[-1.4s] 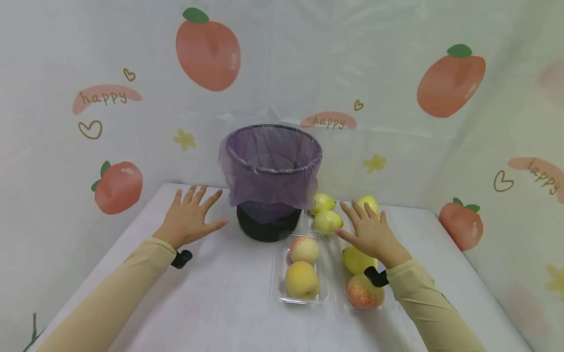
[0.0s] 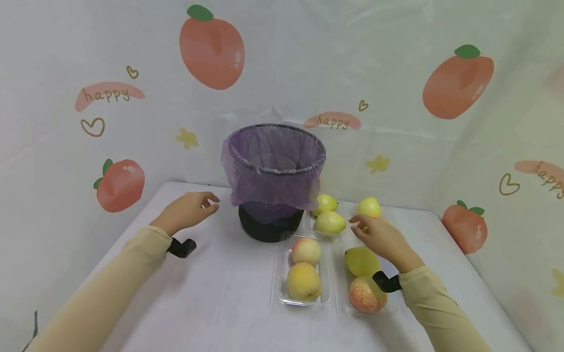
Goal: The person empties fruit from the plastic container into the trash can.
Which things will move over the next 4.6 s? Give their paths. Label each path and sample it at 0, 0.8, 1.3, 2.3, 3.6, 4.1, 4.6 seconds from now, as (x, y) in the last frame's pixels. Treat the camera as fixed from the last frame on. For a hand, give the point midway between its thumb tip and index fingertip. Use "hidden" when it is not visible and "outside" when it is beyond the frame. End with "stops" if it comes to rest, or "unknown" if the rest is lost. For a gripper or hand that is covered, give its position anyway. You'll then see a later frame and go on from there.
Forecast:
left hand: (214, 205) (217, 133) (229, 135) stops
right hand: (350, 227) (396, 246) (401, 265) (388, 279) (382, 276) (386, 274) (384, 268)

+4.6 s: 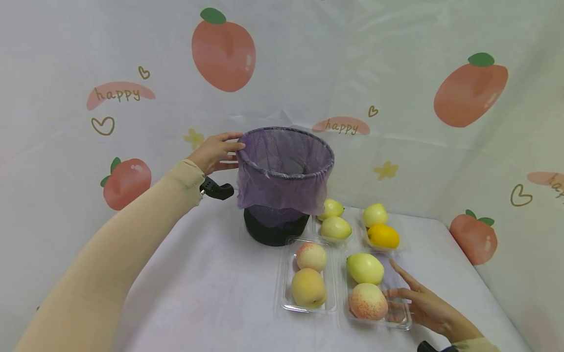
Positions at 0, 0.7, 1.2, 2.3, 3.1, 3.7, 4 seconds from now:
clear plastic container: (375, 288) (383, 286) (383, 269) (383, 201) (364, 151) (344, 135) (337, 129)
yellow-green lemon: (365, 269) (372, 263) (371, 246) (374, 182) (362, 130) (351, 114) (343, 110)
red speckled peach: (368, 302) (376, 296) (374, 278) (374, 209) (355, 153) (336, 137) (328, 137)
right hand: (391, 277) (400, 272) (400, 255) (405, 189) (392, 132) (373, 106) (361, 100)

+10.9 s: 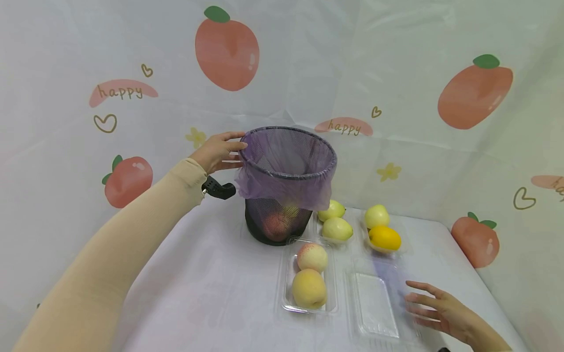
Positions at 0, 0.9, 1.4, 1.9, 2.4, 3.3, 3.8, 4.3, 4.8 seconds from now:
pale pink peach: (312, 257) (312, 257) (312, 257) (312, 257) (312, 257) (310, 257) (306, 256) (299, 255) (298, 255)
yellow peach: (308, 288) (308, 288) (308, 288) (308, 288) (308, 288) (306, 288) (301, 287) (297, 288) (296, 287)
right hand: (412, 293) (365, 251) (343, 256) (336, 264) (329, 271) (329, 269) (328, 265) (323, 262) (323, 263)

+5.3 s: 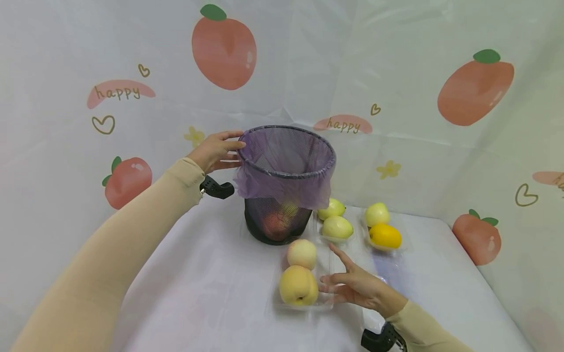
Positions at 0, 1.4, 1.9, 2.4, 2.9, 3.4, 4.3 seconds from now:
clear plastic container: (304, 275) (360, 249) (377, 213) (371, 177) (359, 153) (354, 137) (346, 124)
pale pink peach: (301, 254) (349, 222) (368, 187) (367, 152) (361, 128) (359, 114) (346, 105)
yellow peach: (299, 286) (349, 255) (365, 218) (358, 179) (348, 154) (343, 141) (331, 137)
right hand: (327, 263) (382, 232) (402, 202) (401, 160) (394, 131) (387, 112) (363, 98)

